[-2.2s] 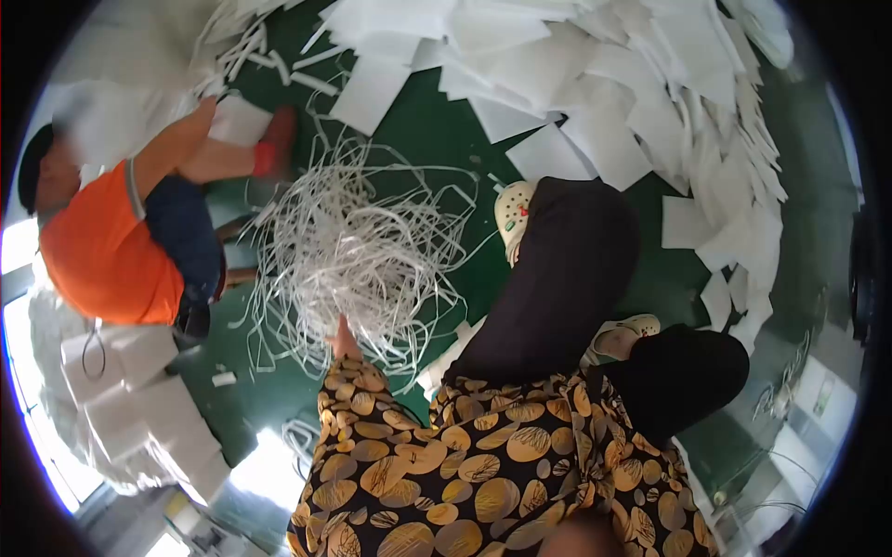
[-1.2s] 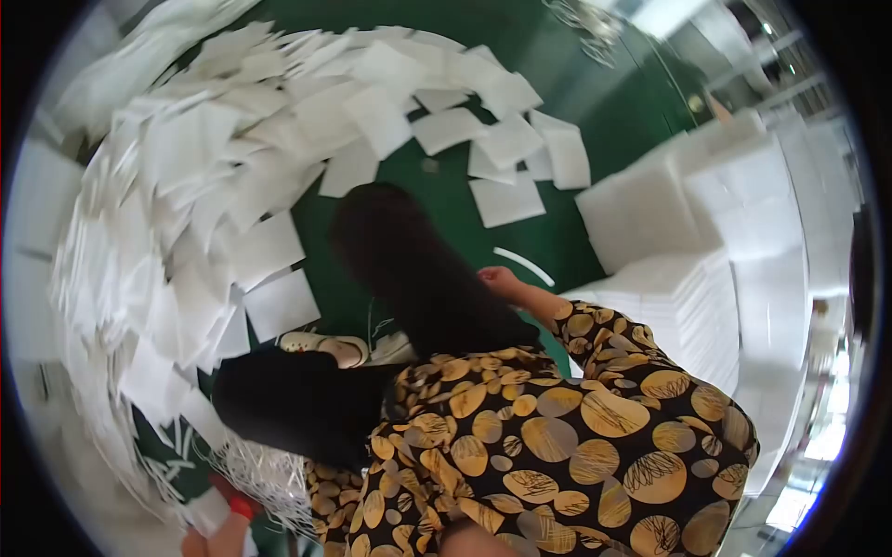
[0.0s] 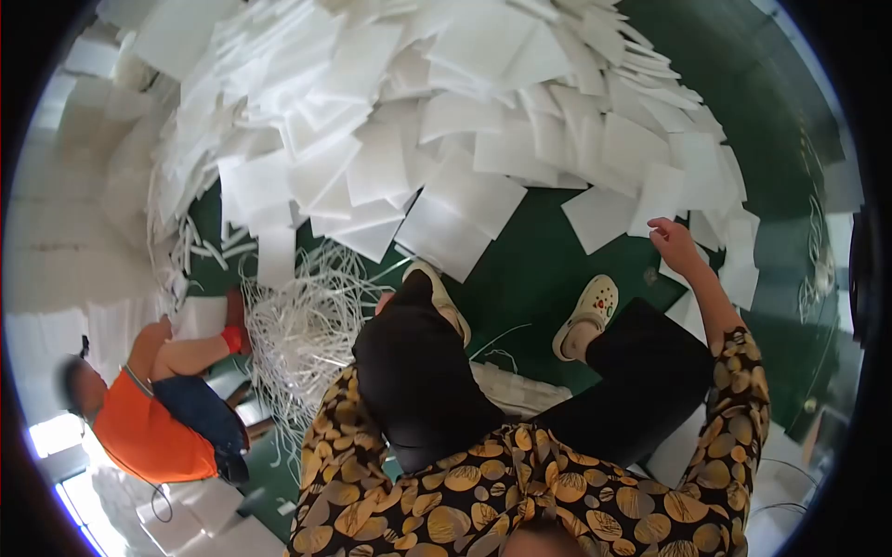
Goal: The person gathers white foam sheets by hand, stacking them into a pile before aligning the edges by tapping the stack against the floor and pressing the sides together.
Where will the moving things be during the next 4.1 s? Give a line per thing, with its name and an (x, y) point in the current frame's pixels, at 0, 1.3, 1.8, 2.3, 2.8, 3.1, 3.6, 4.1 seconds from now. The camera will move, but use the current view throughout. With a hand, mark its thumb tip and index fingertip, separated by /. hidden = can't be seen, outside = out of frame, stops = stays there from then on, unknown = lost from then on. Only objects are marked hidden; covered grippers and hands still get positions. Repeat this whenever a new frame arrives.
bunch of white foam sheets: hidden (375, 178) (410, 173) (493, 150) (558, 278) (541, 284) (520, 300) (522, 296)
right hand: (654, 234)/(651, 225) (462, 230)/(459, 182) (492, 213)/(487, 174) (542, 196)/(528, 180) (594, 296)/(592, 278) (578, 318)/(567, 299) (557, 326)/(552, 302) (552, 298)/(546, 283)

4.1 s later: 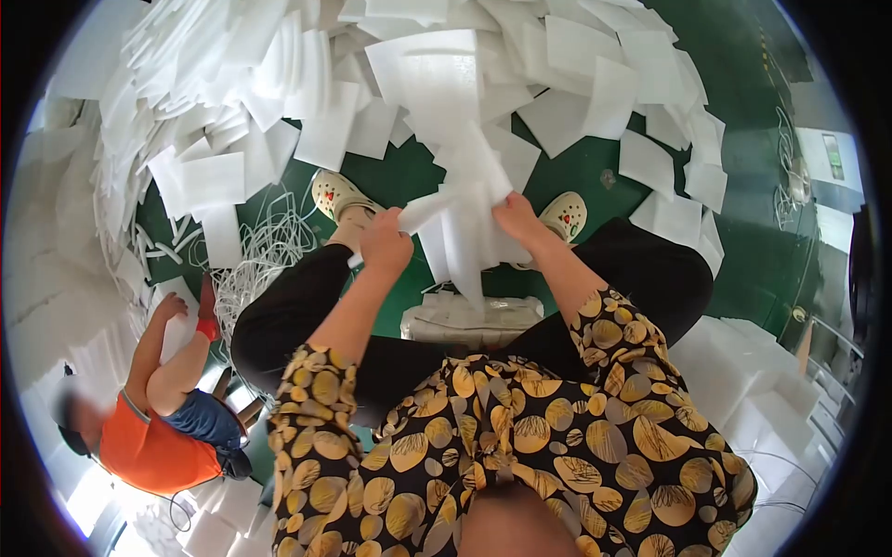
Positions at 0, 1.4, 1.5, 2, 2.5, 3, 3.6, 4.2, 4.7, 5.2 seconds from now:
bunch of white foam sheets: (463, 216) (462, 231) (461, 227) (451, 220) (446, 226) (425, 222) (422, 254) (412, 218) (395, 218) (404, 235)
left hand: (400, 232)/(395, 212) (453, 221)/(459, 186) (454, 216)/(463, 182) (338, 192)/(324, 179) (418, 212)/(387, 196) (446, 258)/(402, 242) (384, 269)/(368, 260) (417, 224)/(389, 220) (425, 221)/(379, 218) (417, 249)/(422, 216)
right hand: (494, 212)/(487, 197) (487, 234)/(484, 218) (489, 223)/(487, 209) (498, 216)/(485, 196) (479, 235)/(473, 221) (437, 247)/(439, 207) (469, 237)/(479, 229) (419, 232)/(436, 183) (420, 243)/(420, 222) (510, 180)/(500, 148)

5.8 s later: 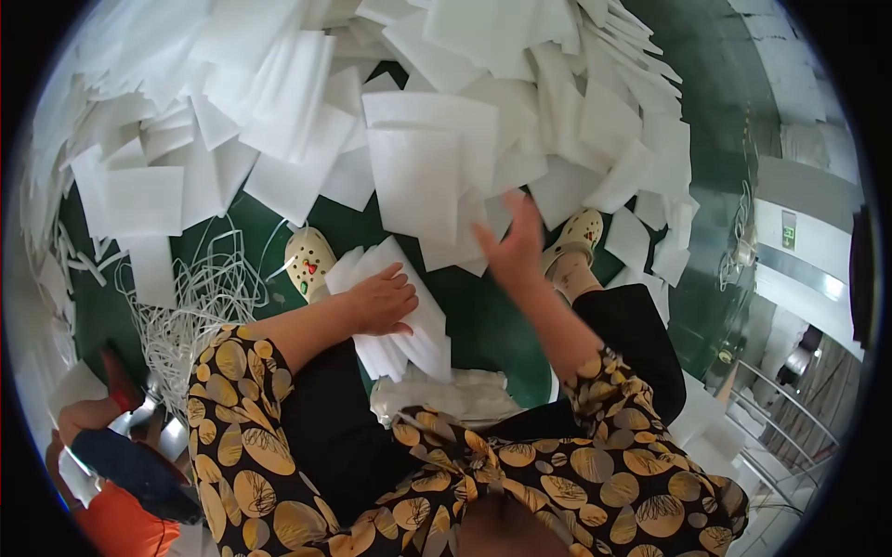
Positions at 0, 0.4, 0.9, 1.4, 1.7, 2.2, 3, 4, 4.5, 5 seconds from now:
bunch of white foam sheets: (393, 306) (391, 305) (388, 314) (390, 305) (402, 309) (399, 300) (401, 299) (400, 300) (401, 303) (416, 295)
white foam sheet: (435, 123) (441, 222) (421, 293) (414, 293) hidden hidden hidden hidden hidden hidden
white foam sheet: hidden hidden hidden (476, 159) (454, 302) (437, 298) (437, 286) (441, 292) (444, 294) hidden
white foam sheet: hidden hidden hidden hidden hidden hidden (485, 238) (521, 244) (546, 247) (448, 262)
left hand: (406, 331)/(407, 304) (406, 323)/(412, 291) (407, 319)/(430, 301) (401, 322)/(419, 302) (399, 331)/(422, 324) (426, 333)/(428, 304) (425, 329)/(440, 302) (433, 323)/(441, 298) (432, 325)/(439, 299) (439, 318)/(471, 290)
right hand: (476, 225)/(506, 193) (485, 260)/(488, 241) (471, 325)/(454, 298) (505, 180)/(501, 172) (456, 280)/(450, 268) (472, 216)/(500, 198) (500, 240)/(528, 231) (436, 163)/(452, 112) (569, 248)/(560, 243) (463, 266)/(458, 250)

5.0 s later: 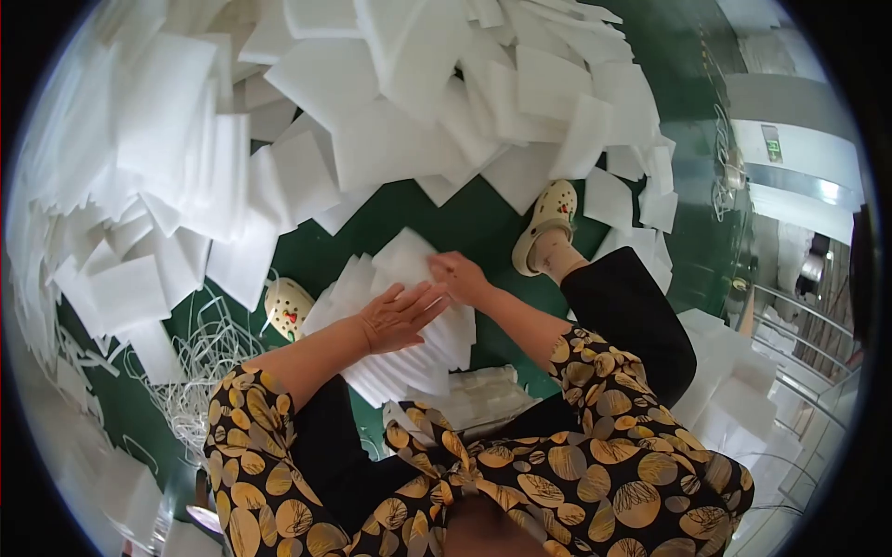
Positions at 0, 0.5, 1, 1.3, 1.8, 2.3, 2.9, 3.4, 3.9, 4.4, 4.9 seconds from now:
white foam sheet: (425, 49) (425, 49) (495, 73) (443, 274) (434, 275) (437, 267) hidden hidden hidden hidden hidden
white foam sheets: hidden hidden hidden hidden (388, 135) (435, 75) (447, 260) (443, 258) (442, 264) stops
white foam sheets: hidden hidden hidden hidden hidden hidden (399, 144) (399, 144) (399, 144) (403, 117) (425, 107)
left hand: (420, 338)/(442, 305) (421, 341)/(433, 300) (422, 342)/(434, 299) (420, 339)/(433, 297) (438, 344)/(446, 307) (442, 338)/(447, 302) (441, 337)/(446, 301) (441, 338)/(458, 301) (449, 328)/(460, 274) (454, 329)/(468, 281) (450, 328)/(461, 276)
right hand: (435, 278)/(427, 262) (413, 133)/(468, 77) (528, 131)/(525, 111) (483, 275)/(467, 276) (466, 258)/(475, 226) (488, 100)/(499, 75) (485, 297)/(478, 252) (470, 283)/(451, 256) (383, 162)/(440, 124) (349, 163)/(383, 111) (440, 132)/(431, 92)

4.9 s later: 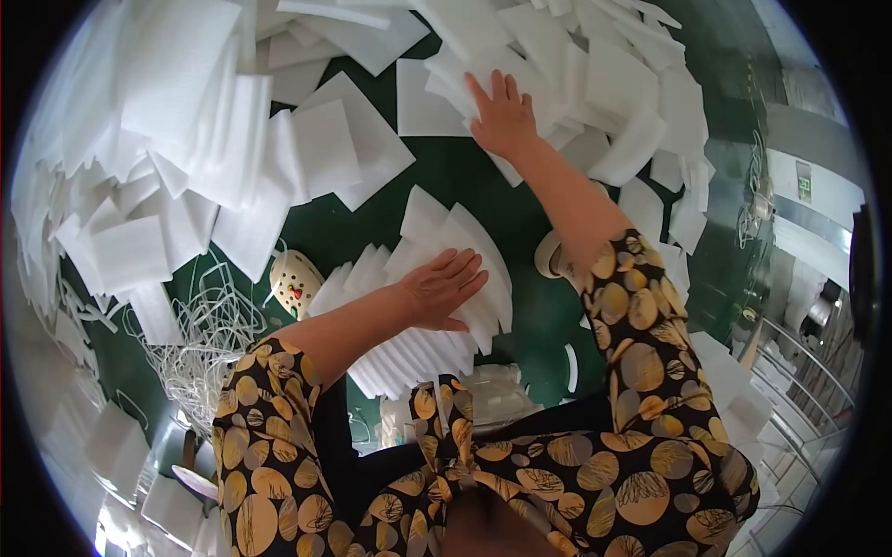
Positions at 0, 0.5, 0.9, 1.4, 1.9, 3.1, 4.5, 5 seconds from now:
bunch of white foam sheets: (407, 306) (412, 307) (418, 313) (415, 315) (413, 317) (430, 310) (433, 312) (477, 272)
white foam sheets: (481, 91) (548, 74) (601, 197) (581, 197) (543, 213) (554, 264) (601, 408) (622, 229)
white foam sheet: (435, 100) (435, 100) (435, 100) (435, 100) (435, 100) (435, 100) (435, 100) (509, 139)
left hand: (463, 326)/(483, 274) (463, 326)/(484, 274) (464, 324)/(481, 271) (462, 325)/(487, 269) (462, 325)/(492, 274) (454, 232)/(449, 214) (497, 307)/(508, 269) (505, 259)/(517, 220)
right hand: (479, 115)/(476, 71) (542, 105)/(545, 65) (618, 213)/(627, 173) (552, 250)/(572, 201) (509, 254)/(540, 194) (481, 281)/(508, 230) (668, 269)/(670, 235) (528, 148)/(541, 113)

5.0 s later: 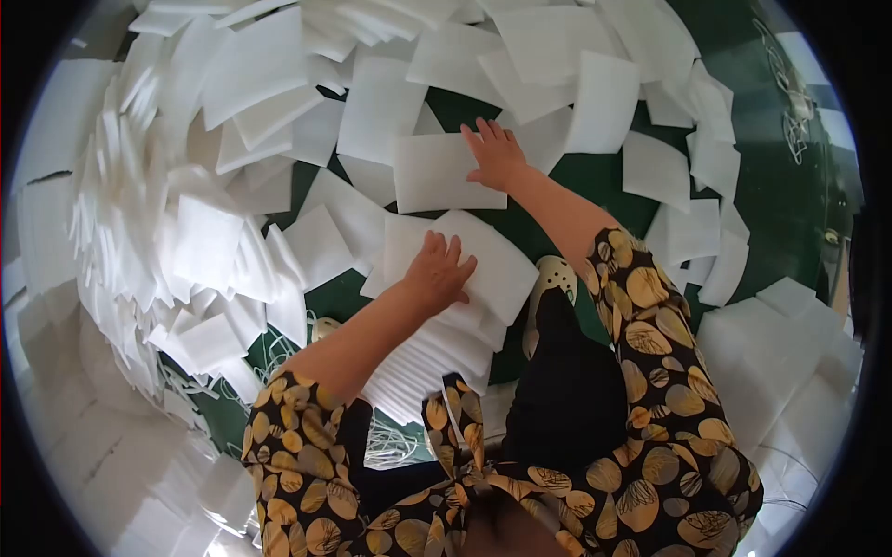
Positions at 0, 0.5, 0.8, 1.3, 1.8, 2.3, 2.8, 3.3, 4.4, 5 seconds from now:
bunch of white foam sheets: (435, 313) (456, 304) (463, 304) (470, 298) (473, 297) (466, 297) (454, 297) (456, 283) (466, 288) (463, 280)
white foam sheet: (449, 173) (482, 279) (472, 266) hidden hidden hidden hidden hidden hidden hidden
white foam sheet: (541, 139) (541, 139) (529, 159) (501, 256) (505, 254) hidden hidden hidden hidden hidden
white foam sheet: (602, 103) (602, 103) (602, 103) (602, 103) (566, 149) (504, 250) hidden hidden hidden hidden
white foam sheet: (655, 170) (655, 170) (655, 170) (655, 170) (655, 170) (661, 168) (514, 261) (510, 251) hidden hidden
white foam sheet: hidden hidden hidden hidden (402, 150) (402, 150) (402, 150) (402, 145) (505, 253) (507, 223)
white foam sheet: hidden (566, 47) (566, 47) (566, 47) (566, 47) (566, 47) (566, 47) (566, 47) (574, 130) (522, 201)
left hand: (464, 293)/(463, 254) (472, 291)/(481, 272) (495, 315)/(495, 262) (504, 298)/(507, 259) (503, 295)/(505, 258) (502, 288)/(504, 252) (506, 288)/(506, 246) (504, 279)/(507, 240) (512, 274)/(514, 241) (532, 265)/(528, 217)
right hand: (472, 172)/(468, 132) (499, 282)/(486, 256) (539, 172)/(577, 155) (506, 277)/(497, 259) (576, 193)/(582, 158) (658, 193)/(662, 162) (514, 252)/(511, 242) (434, 118)/(431, 114) (591, 178)/(597, 150) (527, 184)/(516, 187)

